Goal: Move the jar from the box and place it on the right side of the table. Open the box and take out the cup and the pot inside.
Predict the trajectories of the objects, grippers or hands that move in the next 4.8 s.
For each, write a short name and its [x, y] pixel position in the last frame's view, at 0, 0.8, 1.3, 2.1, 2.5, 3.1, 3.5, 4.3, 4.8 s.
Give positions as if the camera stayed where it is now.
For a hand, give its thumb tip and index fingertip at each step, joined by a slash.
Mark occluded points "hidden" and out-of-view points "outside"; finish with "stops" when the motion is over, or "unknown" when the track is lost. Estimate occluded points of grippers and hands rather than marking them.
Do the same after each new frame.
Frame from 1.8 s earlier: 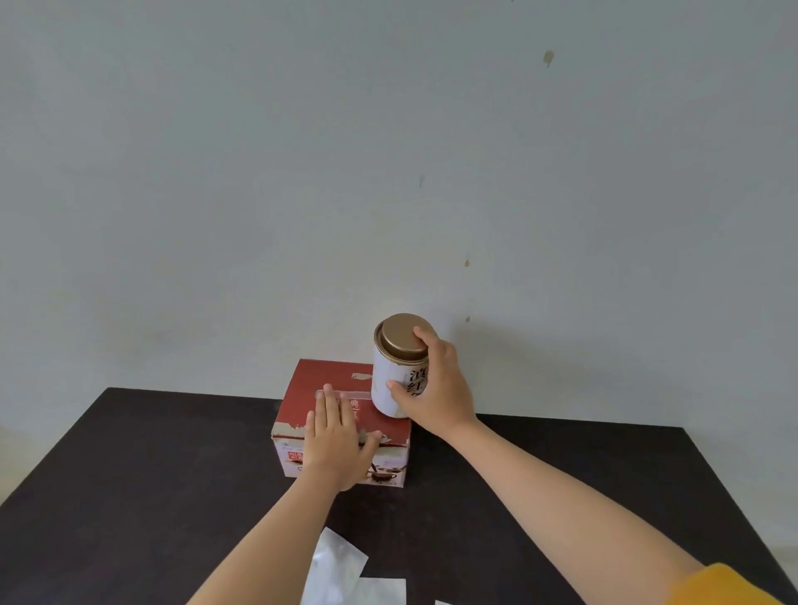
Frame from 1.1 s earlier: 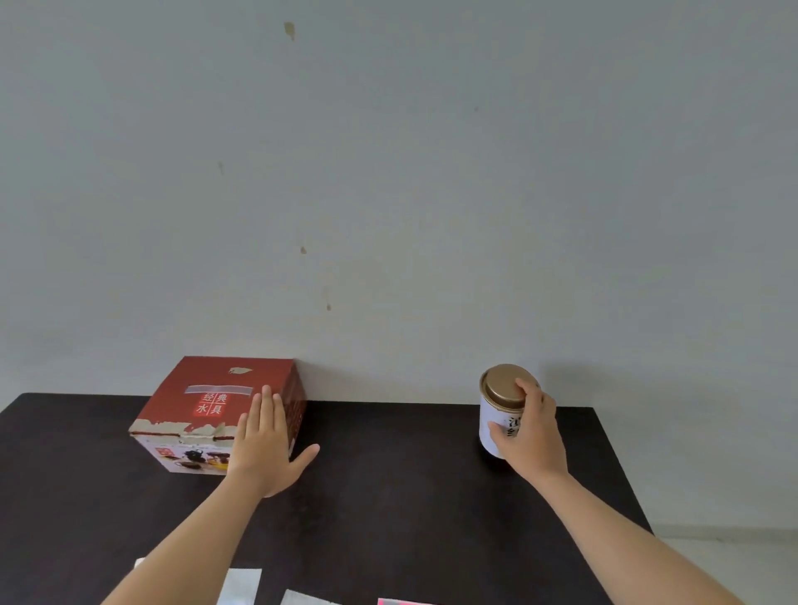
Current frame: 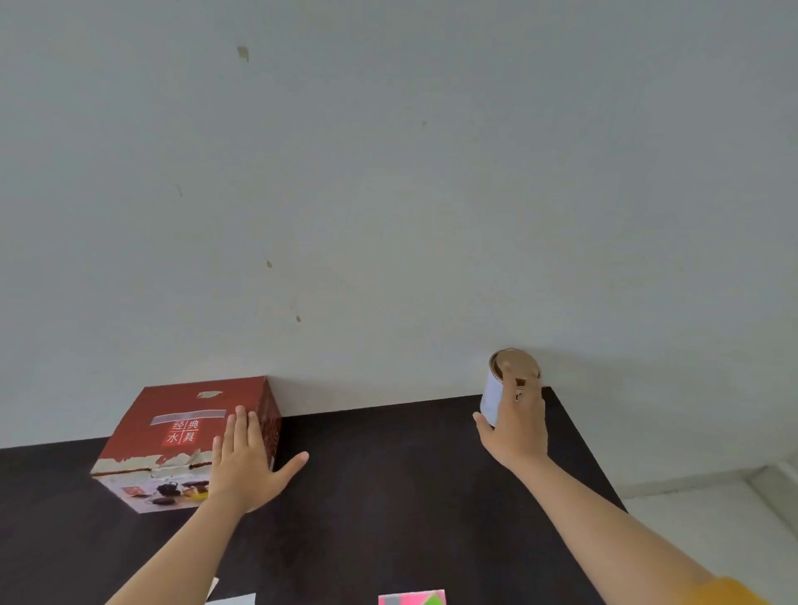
red and white cardboard box: [188, 447] [188, 447] [188, 447] [190, 450] [166, 484] [117, 551] [149, 519] [178, 509] [145, 515]
left hand: [306, 450]/[252, 409] [136, 507]/[125, 433] [141, 517]/[129, 446] [144, 452]/[119, 447] [102, 503]/[87, 487] [27, 525]/[14, 497] [88, 450]/[94, 417] [109, 481]/[123, 438] [111, 479]/[123, 437]
right hand: [476, 416]/[507, 370] [169, 500]/[184, 435] [168, 505]/[192, 448] [208, 455]/[251, 426] [175, 522]/[212, 475] [130, 544]/[170, 481] [138, 463]/[196, 397] [150, 502]/[123, 472] [110, 418]/[155, 435]

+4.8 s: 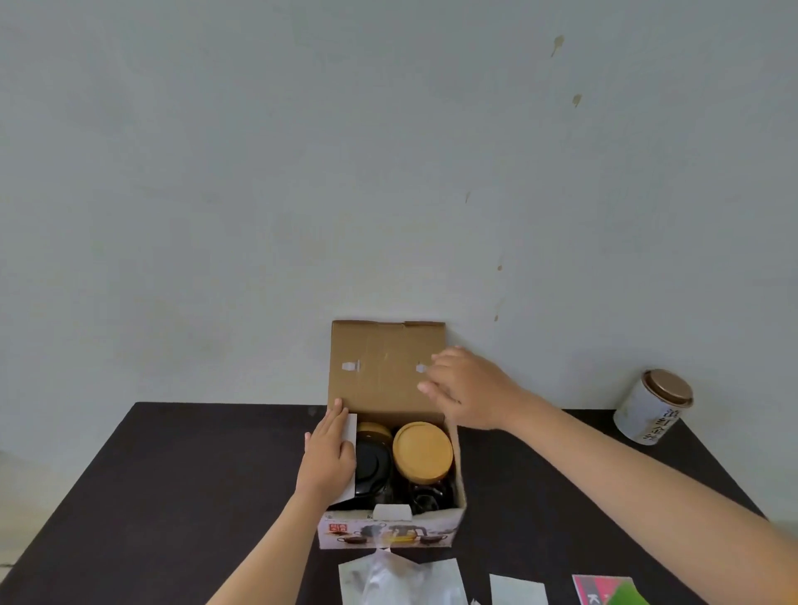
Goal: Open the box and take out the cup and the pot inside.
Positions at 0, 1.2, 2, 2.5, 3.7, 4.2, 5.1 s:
stack of round wooden coasters: [423, 452] [423, 452] [423, 452] [417, 448] [581, 478] [570, 423] [578, 424]
left hand: [344, 437]/[345, 403] [354, 445]/[379, 405] [379, 476]/[340, 429] [393, 504]/[341, 429] [476, 482]/[382, 439] [466, 487]/[379, 447] [481, 481]/[384, 438]
right hand: [420, 379]/[442, 400] [409, 457]/[436, 416] [400, 467]/[432, 418] [400, 474]/[417, 414] [563, 498]/[572, 460] [552, 439]/[571, 415] [492, 457]/[493, 427]

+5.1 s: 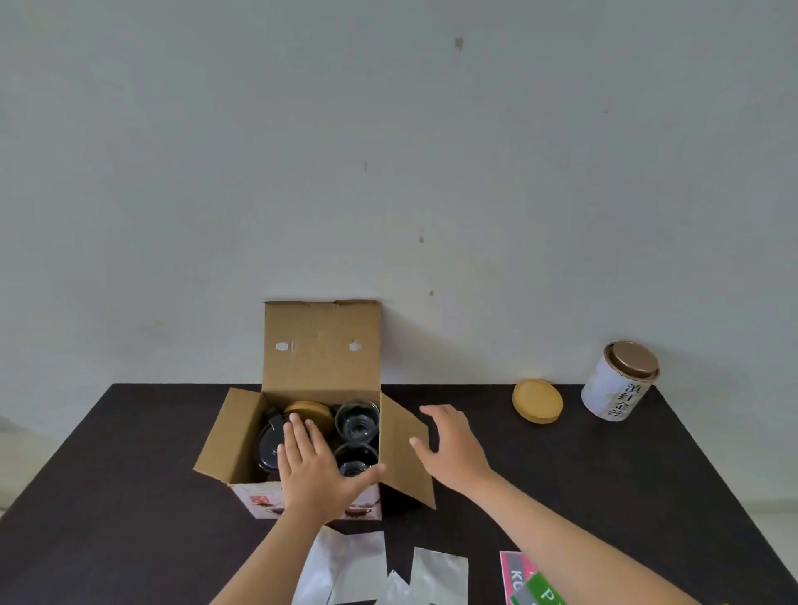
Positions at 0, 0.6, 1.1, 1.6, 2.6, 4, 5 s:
glass cup with black handle: [357, 422] [353, 421] [354, 390] [511, 446] [582, 422] stops
glass cup with black handle: [355, 462] [355, 462] [355, 462] [355, 462] [355, 462] [348, 464] [534, 490]
left hand: [385, 459]/[307, 416] [355, 479]/[309, 417] [359, 477]/[309, 416] [364, 467]/[308, 418] [391, 456]/[309, 419] [325, 488]/[282, 419] [367, 462]/[291, 418]
right hand: [412, 435]/[421, 405] [327, 427]/[355, 408] [333, 400]/[365, 383] [502, 465]/[514, 432] [588, 438]/[584, 403] [319, 481]/[340, 461] [513, 497]/[540, 465]

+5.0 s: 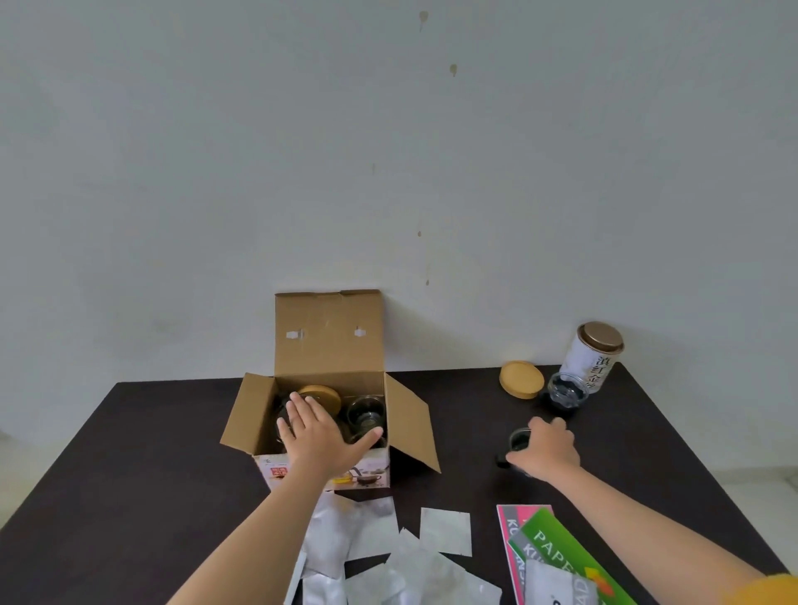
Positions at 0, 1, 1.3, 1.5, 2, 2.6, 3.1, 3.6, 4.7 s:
glass cup with black handle: [524, 448] [579, 423] stops
glass cup with black handle: hidden [363, 443] [363, 443] [363, 443] [363, 443] [363, 443] [358, 434] [351, 423] [604, 466]
left hand: [380, 425]/[307, 395] [393, 431]/[318, 405] [397, 427]/[319, 404] [395, 429]/[320, 402] [360, 438]/[319, 404] [343, 467]/[304, 403] [345, 469]/[303, 402] [346, 472]/[304, 402] [390, 437]/[302, 405]
right hand: [506, 454]/[528, 427] [564, 425]/[586, 407] [559, 419]/[588, 398] [543, 424]/[574, 395] [408, 429]/[419, 401] [342, 441]/[350, 434] [349, 446]/[352, 438] [337, 432]/[353, 406] [584, 471]/[610, 450]

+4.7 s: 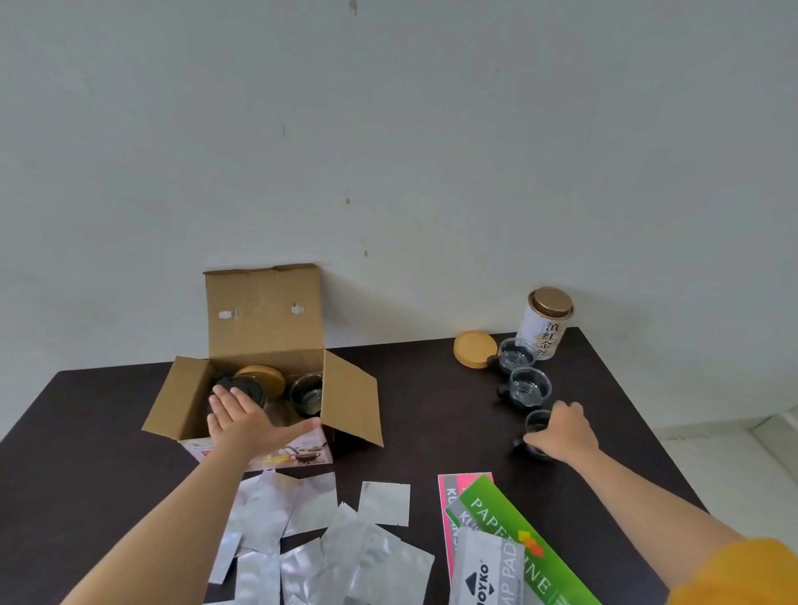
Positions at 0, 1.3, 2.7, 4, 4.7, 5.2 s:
glass cup with black handle: [308, 394] [308, 394] [300, 369] [564, 373] stops
left hand: [320, 416]/[232, 387] [295, 421]/[233, 386] [288, 428]/[238, 386] [333, 389]/[248, 390] [332, 390]/[248, 391] [294, 406]/[244, 389]
right hand: [524, 438]/[553, 416] [284, 382]/[299, 358] [283, 381]/[303, 349] [568, 394]/[557, 345] [548, 396]/[550, 354] [350, 392]/[354, 348]

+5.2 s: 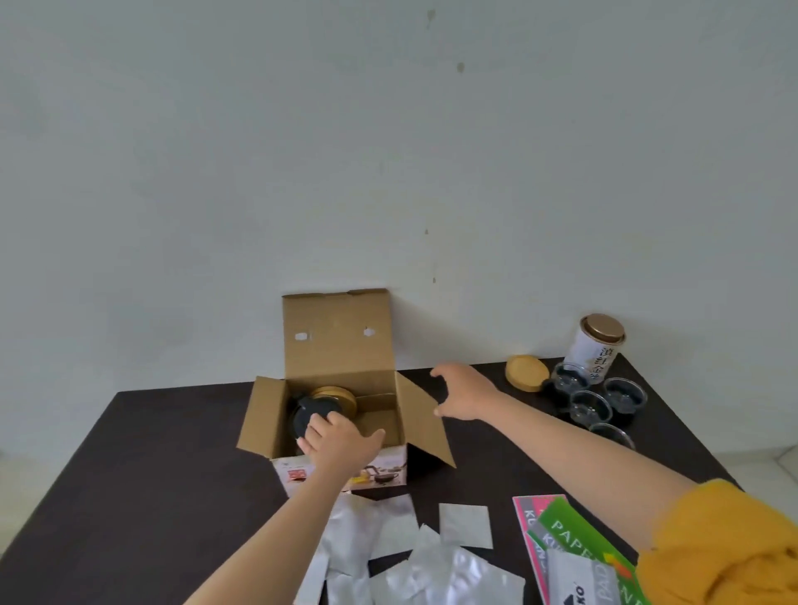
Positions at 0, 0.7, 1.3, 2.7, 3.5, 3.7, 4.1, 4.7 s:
stack of round wooden coasters: [334, 399] [334, 399] [335, 397] [475, 410] [476, 418] stops
glass teapot with black lid: [318, 420] [318, 420] [318, 420] [318, 420] [318, 420] [318, 420] [310, 422] [312, 386]
left hand: [383, 425]/[329, 409] [324, 454]/[311, 405] [324, 449]/[310, 405] [364, 435]/[305, 413] [361, 440]/[303, 404] [337, 450]/[294, 415] [309, 478]/[283, 428] [273, 455]/[246, 428]
right hand: [436, 412]/[433, 369] [337, 385]/[361, 392] [316, 387]/[346, 402] [464, 419]/[493, 403] [427, 395]/[451, 365] [369, 394]/[384, 365] [289, 440]/[321, 393] [297, 394]/[324, 349]

